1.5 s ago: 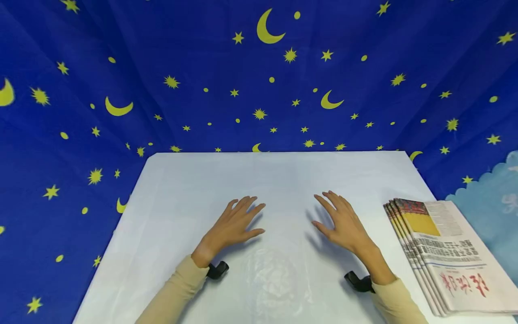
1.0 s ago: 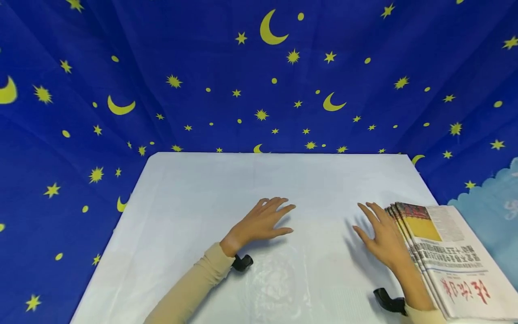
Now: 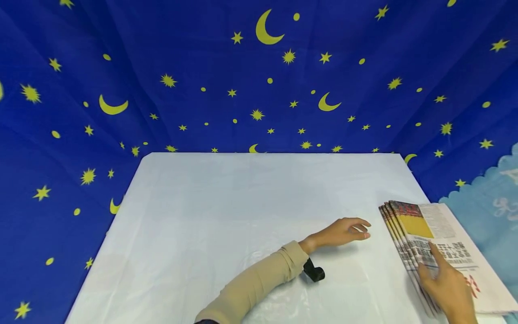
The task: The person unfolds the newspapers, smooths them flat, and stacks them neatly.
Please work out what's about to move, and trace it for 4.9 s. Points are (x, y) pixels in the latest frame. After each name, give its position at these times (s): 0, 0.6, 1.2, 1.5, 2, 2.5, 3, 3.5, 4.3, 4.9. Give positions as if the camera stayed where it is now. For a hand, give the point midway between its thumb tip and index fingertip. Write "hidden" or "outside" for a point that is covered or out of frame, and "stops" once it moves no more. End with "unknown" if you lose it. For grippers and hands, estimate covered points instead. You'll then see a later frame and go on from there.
Chinese newspaper with red masthead: (447, 251) (448, 251) (428, 248) (416, 243) (403, 241) (390, 237) (364, 238) (340, 241) (295, 246) (284, 256)
left hand: (368, 231) (368, 227) (368, 227) (368, 227) (372, 227) (357, 226) (334, 229) (306, 230) (258, 237) (249, 242)
right hand: (426, 254) (428, 266) (418, 265) (408, 262) (389, 258) (372, 253) (342, 252) (320, 259) (305, 263) (304, 270)

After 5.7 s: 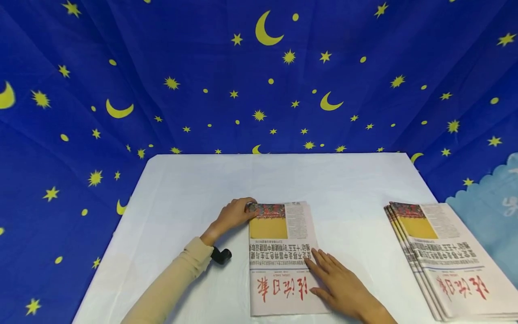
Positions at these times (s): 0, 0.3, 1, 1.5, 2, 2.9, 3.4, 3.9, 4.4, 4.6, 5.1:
Chinese newspaper with red masthead: (286, 254) (285, 253) (285, 257) (285, 260) (284, 260) (286, 262) (289, 265) (288, 263) (281, 262) (282, 263) (276, 265)
left hand: (257, 208) (257, 209) (256, 215) (258, 217) (256, 218) (268, 216) (283, 213) (283, 211) (266, 214) (255, 218) (242, 219)
right hand: (306, 275) (305, 275) (315, 267) (320, 257) (318, 252) (310, 258) (308, 261) unknown

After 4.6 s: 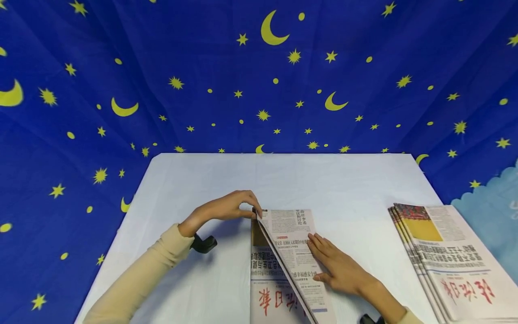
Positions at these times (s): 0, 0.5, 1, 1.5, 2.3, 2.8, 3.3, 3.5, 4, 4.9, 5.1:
Chinese newspaper with red masthead: (285, 263) (279, 265) (270, 266) (256, 265) (261, 264) (273, 261) (278, 262) stops
left hand: (258, 218) (246, 218) (229, 226) (214, 235) (213, 228) (213, 227) (216, 230) stops
right hand: (309, 259) (309, 259) (308, 259) (303, 263) (314, 261) (325, 260) (330, 261) (329, 261) (329, 260) (334, 251) (334, 250)

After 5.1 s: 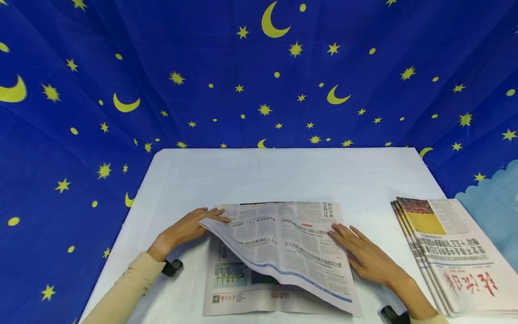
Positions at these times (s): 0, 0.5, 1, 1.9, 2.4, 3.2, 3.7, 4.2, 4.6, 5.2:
Chinese newspaper with red masthead: (281, 255) (282, 253) (284, 248) (284, 227) (283, 221) (282, 219) stops
left hand: (221, 225) (221, 226) (219, 220) (218, 194) (220, 192) (219, 199) (221, 199) (220, 202) (219, 205) (218, 210)
right hand: (336, 245) (335, 242) (340, 228) (347, 200) (344, 193) (337, 199) (335, 202) stops

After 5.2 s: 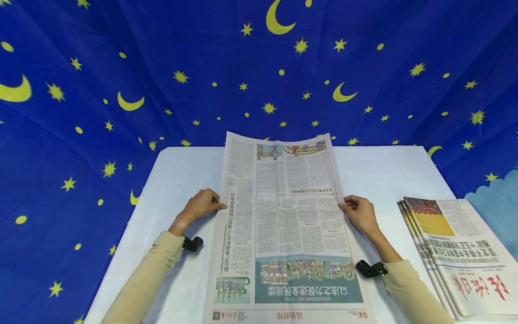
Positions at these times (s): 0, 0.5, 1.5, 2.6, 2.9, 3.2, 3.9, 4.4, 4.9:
left hand: (221, 209) (219, 210) (219, 213) (228, 189) (253, 187) (289, 188) (322, 198) (338, 199) (338, 201)
right hand: (341, 203) (340, 207) (344, 236) (348, 247) stops

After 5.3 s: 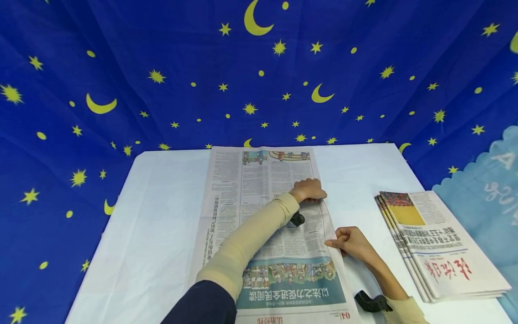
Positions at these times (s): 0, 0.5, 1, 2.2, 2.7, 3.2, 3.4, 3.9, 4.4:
left hand: (317, 198) (321, 202) (316, 200) (316, 201) (315, 196) (311, 194) (310, 197) (302, 197) (277, 188)

